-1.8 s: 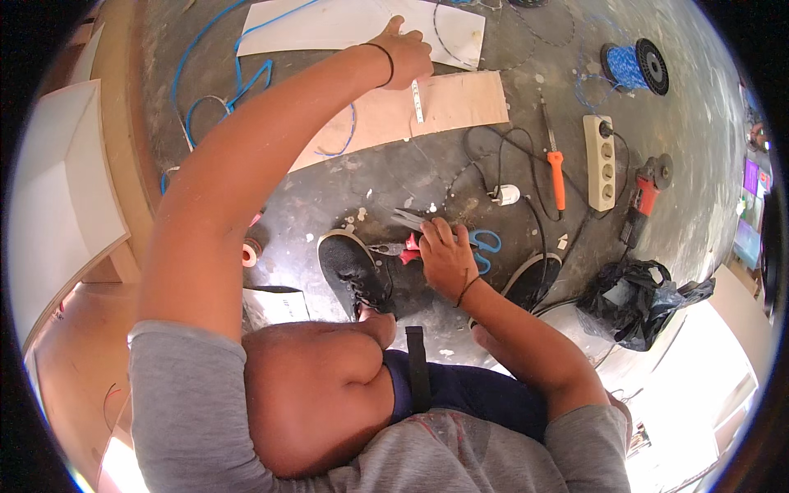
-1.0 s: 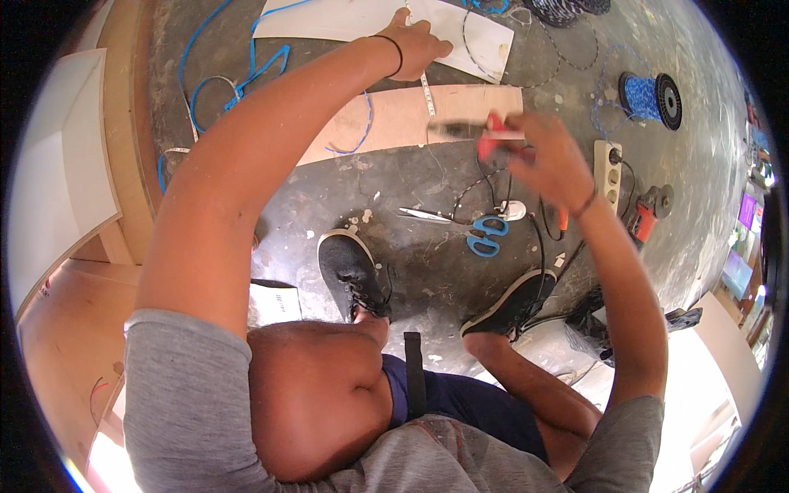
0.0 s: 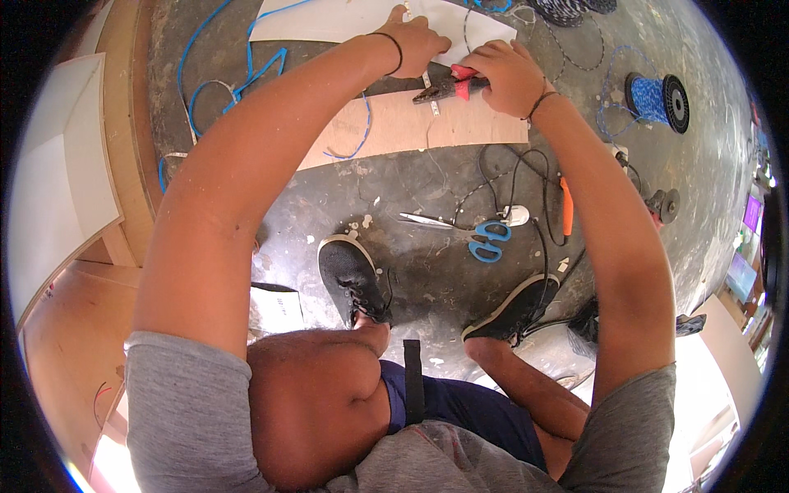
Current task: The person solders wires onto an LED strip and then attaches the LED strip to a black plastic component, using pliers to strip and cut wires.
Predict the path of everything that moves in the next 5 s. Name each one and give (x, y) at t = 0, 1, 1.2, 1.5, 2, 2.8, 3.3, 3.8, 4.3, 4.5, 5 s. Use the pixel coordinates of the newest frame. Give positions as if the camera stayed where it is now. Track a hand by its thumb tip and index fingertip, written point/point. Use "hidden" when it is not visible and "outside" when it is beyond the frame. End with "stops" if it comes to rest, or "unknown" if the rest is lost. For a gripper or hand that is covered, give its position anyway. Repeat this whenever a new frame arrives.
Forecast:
orange-handled soldering iron: (566, 191) (566, 191) (567, 188) (576, 192) (604, 196) (542, 145) (529, 143) (529, 141) (524, 140) (518, 139) (510, 145)
short blue-and-white wire: (367, 133) (367, 133) (356, 123) (351, 118) (366, 108) (434, 177) (428, 165) (434, 149) (432, 135) (434, 132) (429, 128)
left hand: (414, 55)/(439, 53) (374, 137)/(356, 132) (370, 131)/(356, 132) (367, 128)/(360, 129) (365, 122)/(356, 116) (415, 160)/(410, 157) (427, 171)/(426, 167) (439, 165)/(436, 158) (434, 151)/(432, 150) (432, 145)/(432, 145) (424, 137)/(423, 137)
right hand: (489, 87)/(463, 66) (574, 203)/(587, 200) (558, 204)/(572, 198) (568, 208)/(577, 202) (600, 212)/(603, 190) (561, 162)/(559, 146) (561, 165)/(562, 152) (561, 167)/(559, 154) (551, 164)/(553, 149) (546, 162)/(546, 147) (532, 162)/(531, 151)

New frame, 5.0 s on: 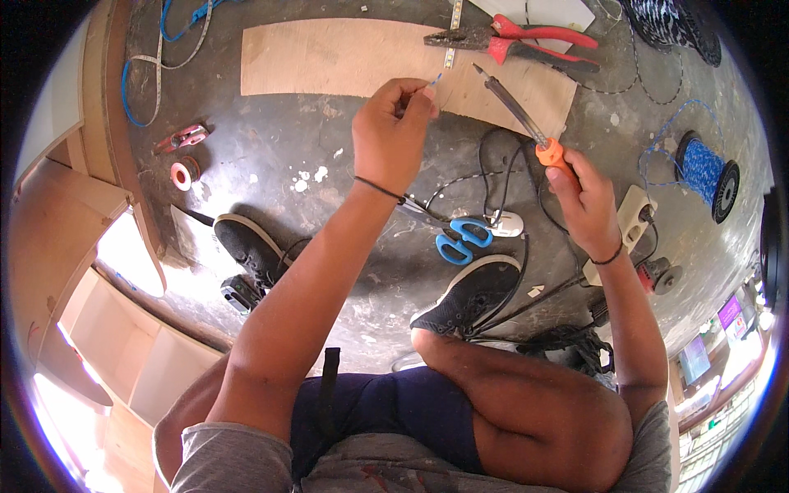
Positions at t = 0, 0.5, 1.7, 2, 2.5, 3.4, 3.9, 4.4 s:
orange-handled soldering iron: (549, 152) (532, 152) (561, 181) (545, 182) (550, 175) (527, 169) (525, 167) hidden
short blue-and-white wire: (436, 81) (435, 79) (299, 153) stops
thin piece of solder wire: (428, 99) (428, 99) (428, 99) (426, 112) (410, 114) (398, 74) (411, 80) (408, 81)
left hand: (428, 91)/(428, 91) (431, 87)/(422, 84) (427, 137)/(421, 119) (425, 118)/(417, 111) (403, 124)/(400, 110) (394, 85)/(387, 87) (406, 79)/(403, 84) (389, 70)/(393, 74)
right hand: (553, 172)/(556, 159) (538, 171)/(542, 164) (558, 199)/(562, 189) (545, 202)/(550, 187) (547, 196)/(551, 180) (529, 193)/(531, 180) (527, 189)/(530, 175) unknown

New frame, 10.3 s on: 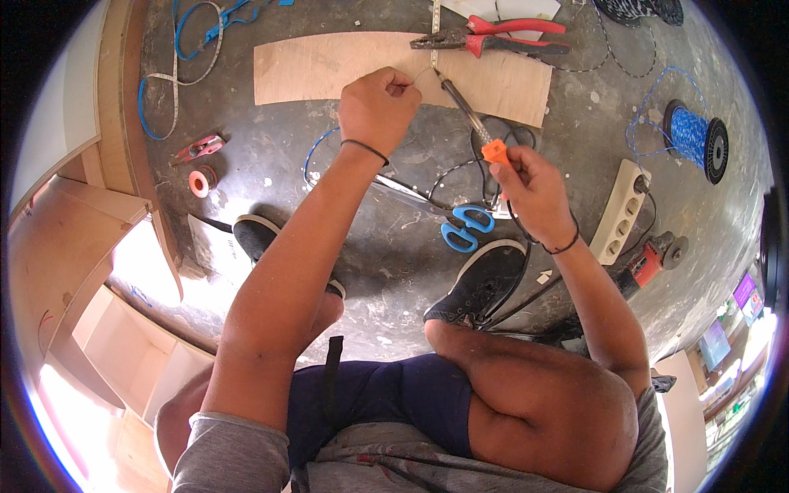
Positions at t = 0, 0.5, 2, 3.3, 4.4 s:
orange-handled soldering iron: (494, 152) hidden (518, 155) (507, 147) (503, 146)
thin piece of solder wire: (420, 75) (419, 75) (354, 88) (426, 80) (430, 80)
left hand: (413, 90)/(405, 84) (410, 90)/(406, 87) (349, 96)/(342, 94) (422, 99)/(417, 99) (428, 95)/(423, 93)

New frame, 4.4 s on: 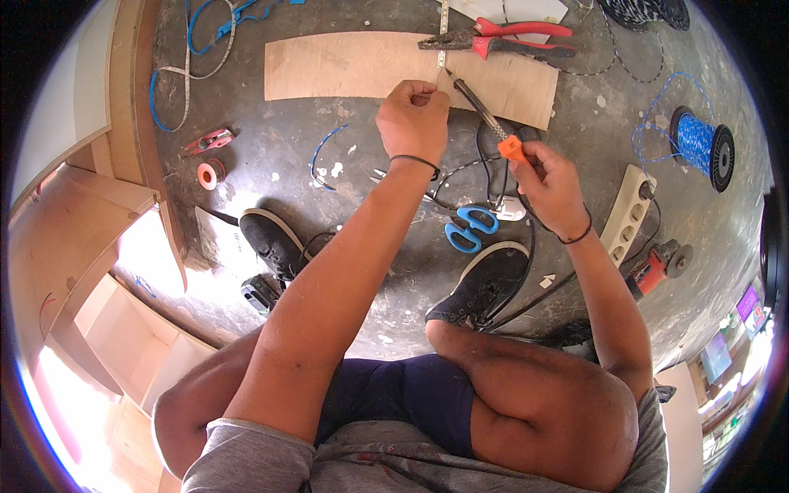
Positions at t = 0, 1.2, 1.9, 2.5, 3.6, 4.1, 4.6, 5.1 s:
orange-handled soldering iron: (509, 148) (508, 146) (509, 146) (509, 146) (512, 149) (538, 155) (571, 162) (574, 152)
thin piece of solder wire: (438, 80) (437, 79) (437, 79) (436, 79) (437, 78) (465, 104) (485, 102) (481, 96)
right hand: (514, 165)/(516, 158) (513, 163)/(516, 157) (513, 164)/(516, 158) (514, 164)/(517, 158) (517, 166)/(521, 162) (538, 174)/(542, 167) (570, 175)/(570, 169) (571, 167)/(570, 160)

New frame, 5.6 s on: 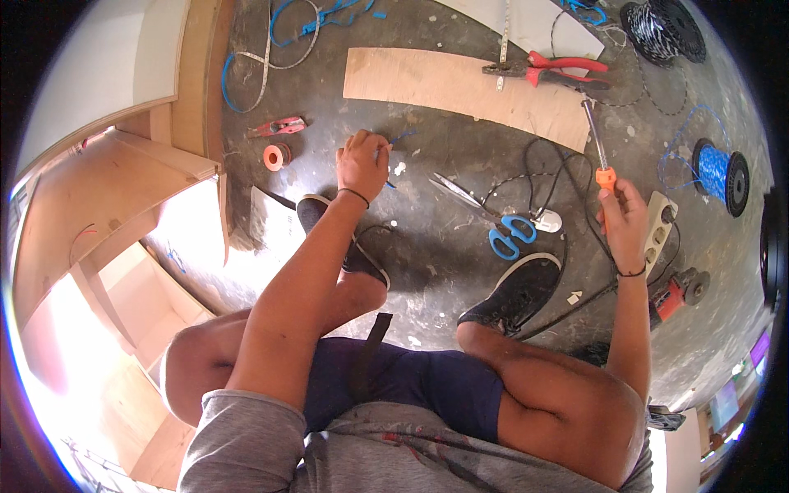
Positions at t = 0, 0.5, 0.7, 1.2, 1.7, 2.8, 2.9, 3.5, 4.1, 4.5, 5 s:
orange-handled soldering iron: (605, 177) (602, 178) (601, 178) (595, 178) (567, 169) (547, 165) stops
short blue-and-white wire: (390, 144) (400, 139) (400, 160) (464, 138) (484, 136) (489, 106) stops
left hand: (386, 149)/(384, 146) (394, 146)/(393, 136) (398, 142)/(396, 133) (472, 117)/(469, 116) (488, 116)/(484, 116) stops
right hand: (602, 188)/(602, 183) (599, 190)/(600, 185) (599, 190)/(600, 184) (592, 191)/(593, 185) (569, 183)/(574, 179) (548, 178)/(553, 178) (548, 178)/(553, 178) (547, 179)/(552, 179) stops

